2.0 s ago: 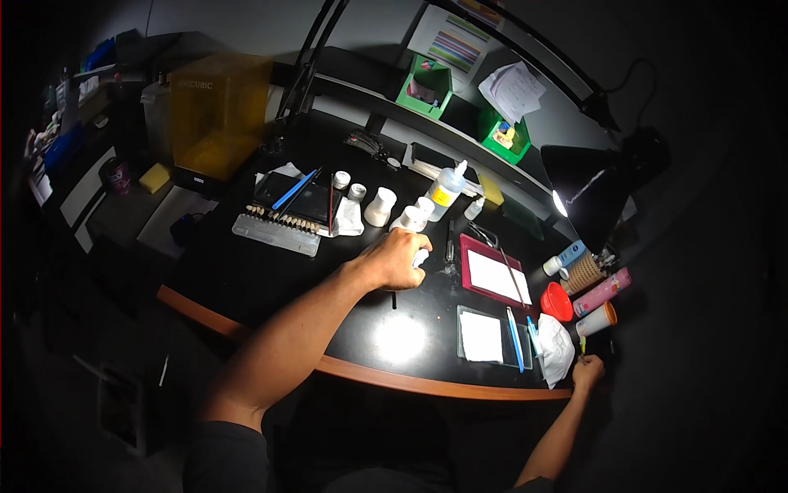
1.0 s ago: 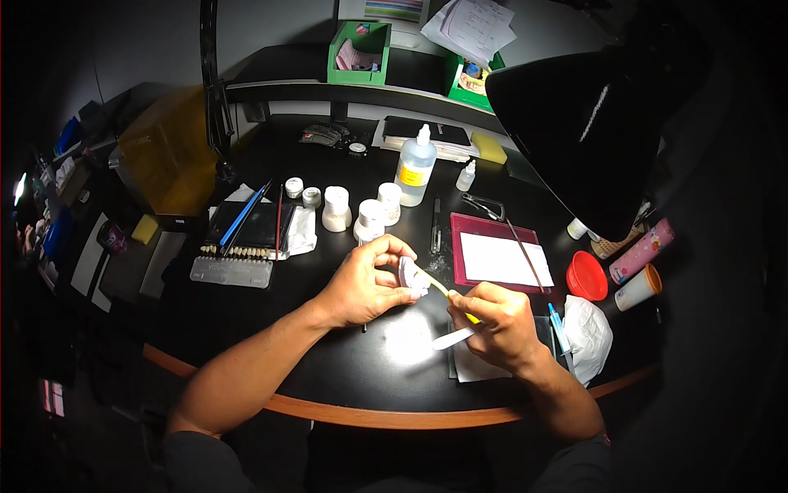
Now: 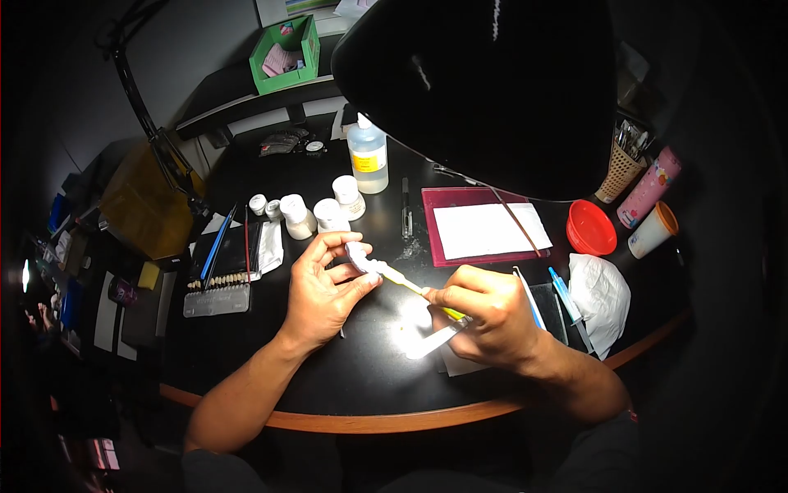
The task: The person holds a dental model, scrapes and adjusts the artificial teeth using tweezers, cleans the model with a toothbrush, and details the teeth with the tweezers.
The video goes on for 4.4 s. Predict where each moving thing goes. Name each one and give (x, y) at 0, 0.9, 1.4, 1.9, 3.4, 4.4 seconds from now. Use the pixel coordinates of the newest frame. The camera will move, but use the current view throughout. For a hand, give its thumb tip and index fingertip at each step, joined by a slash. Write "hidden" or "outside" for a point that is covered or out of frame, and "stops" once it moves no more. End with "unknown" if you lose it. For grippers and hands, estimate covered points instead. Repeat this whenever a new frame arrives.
pale dental model: (362, 259) (358, 256) (361, 262) (372, 272) (369, 270) (385, 278)
yellow toothbrush: (425, 295) (400, 361) (407, 367) stops
slim metal scalpel-like tool (tweezers): (437, 339) (408, 390) (497, 351) (475, 360) (504, 364) (462, 299)
left hand: (377, 280)/(362, 238) (368, 274)/(360, 230) (370, 282)/(364, 236) (380, 291)/(375, 245) (379, 291)/(373, 239) (388, 302)/(385, 256)
right hand: (441, 317)/(431, 301) (405, 375)/(414, 361) (441, 449)/(450, 433) (463, 455)/(467, 450) (507, 379)/(449, 396) (463, 283)/(439, 286)

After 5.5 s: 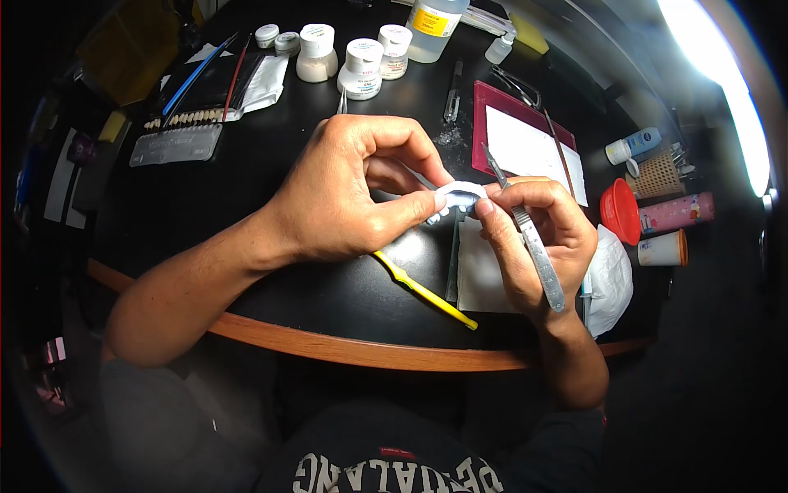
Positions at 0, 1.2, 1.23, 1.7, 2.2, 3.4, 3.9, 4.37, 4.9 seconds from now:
pale dental model: (458, 196) (449, 180) (451, 181) (453, 186) (456, 193) (465, 209) (463, 193) (455, 193) (450, 193)
slim metal scalpel-like tool (tweezers): (526, 227) (551, 236) (550, 237) (543, 228) (564, 227) (562, 262) (568, 255) (558, 264) (551, 275)
left hand: (435, 207)/(439, 181) (451, 212)/(462, 141) (451, 213)/(462, 142) (457, 220)/(463, 151) (453, 227)/(469, 158) (451, 236)/(473, 170) (451, 205)/(466, 161) (440, 193)/(461, 165) (441, 191)/(462, 165)
right hand: (483, 210)/(497, 199) (523, 204)/(510, 163) (526, 202)/(513, 162) (505, 207)/(520, 173) (519, 206)/(532, 185) (510, 223)/(526, 216) (512, 217)/(531, 217) (504, 222)/(524, 221) (498, 230)/(517, 228)

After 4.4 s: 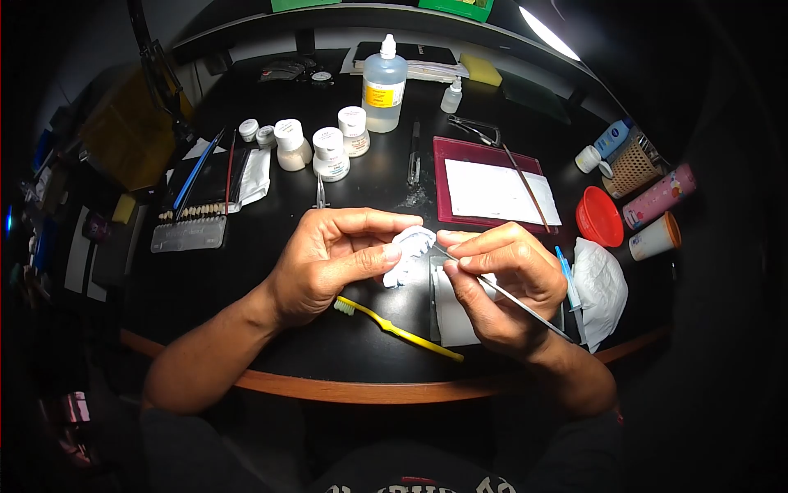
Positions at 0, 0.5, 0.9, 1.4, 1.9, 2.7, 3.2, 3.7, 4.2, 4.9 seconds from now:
slim metal scalpel-like tool (tweezers): (502, 292) (497, 302) (494, 302) (489, 303) (497, 301) (503, 297) (507, 289) (503, 289) (503, 292) (500, 299)
left hand: (392, 256)/(412, 227) (392, 255)/(412, 227) (392, 254)/(410, 226) (385, 248)/(407, 228) (390, 249)/(409, 225) (396, 261)/(414, 230) (402, 274)/(414, 232) (401, 272)/(415, 235) (399, 273)/(414, 236) (405, 282)/(415, 238)

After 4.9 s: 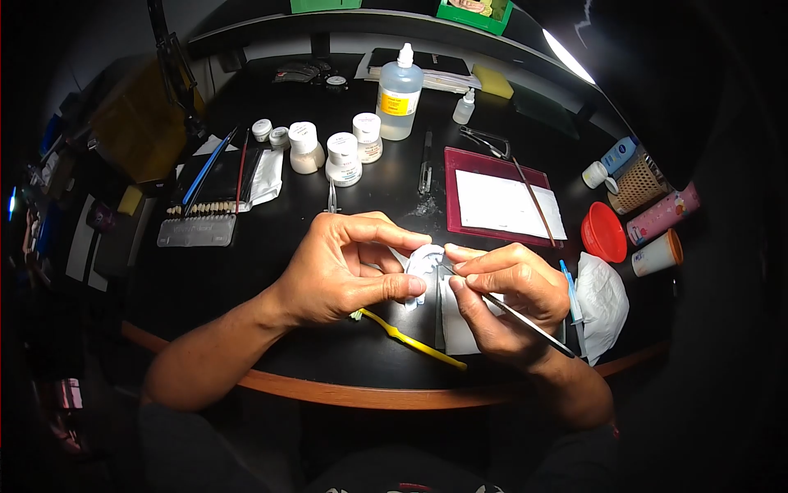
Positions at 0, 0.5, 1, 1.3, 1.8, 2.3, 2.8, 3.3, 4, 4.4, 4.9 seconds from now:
slim metal scalpel-like tool (tweezers): (507, 309) (510, 300) (511, 305) (508, 309) (507, 309) (513, 298) (507, 307) (512, 292) (511, 299) stops

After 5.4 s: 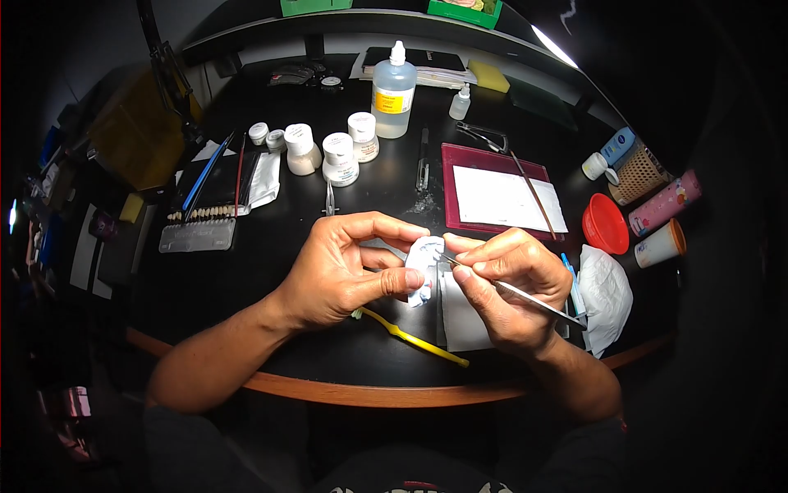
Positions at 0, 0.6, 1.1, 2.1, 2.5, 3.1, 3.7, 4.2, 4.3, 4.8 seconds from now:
slim metal scalpel-like tool (tweezers): (512, 290) (511, 286) (512, 287) (504, 300) (498, 307) stops

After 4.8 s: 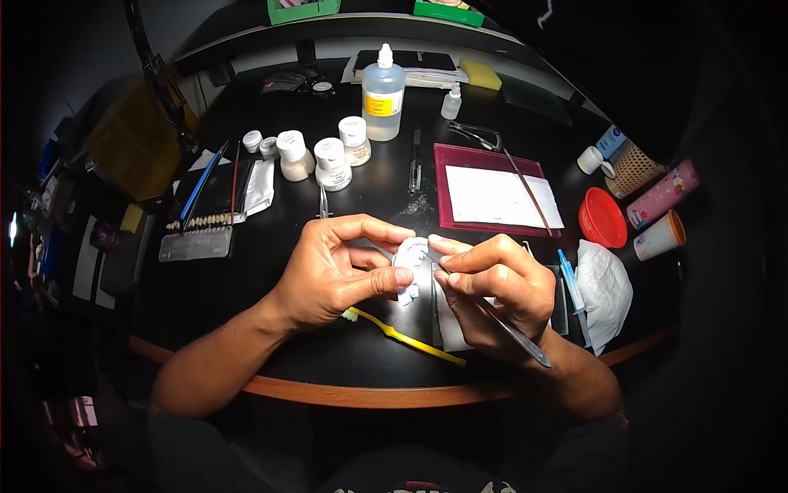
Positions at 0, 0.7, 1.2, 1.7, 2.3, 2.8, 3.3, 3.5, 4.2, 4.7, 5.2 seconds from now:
slim metal scalpel-like tool (tweezers): (489, 309) (497, 298) (506, 272) (501, 289) (503, 274) (504, 271) (504, 273) (505, 275) (504, 284) (496, 294) (505, 279)
right hand: (443, 277)/(455, 283) (446, 274)/(457, 277) (449, 265)/(463, 271) (446, 270)/(459, 275) (447, 267)/(462, 272) (448, 265)/(465, 268) (449, 266)/(465, 268) (448, 268)/(464, 268) (446, 273)/(463, 277) (433, 288)/(443, 286) (448, 266)/(462, 271)

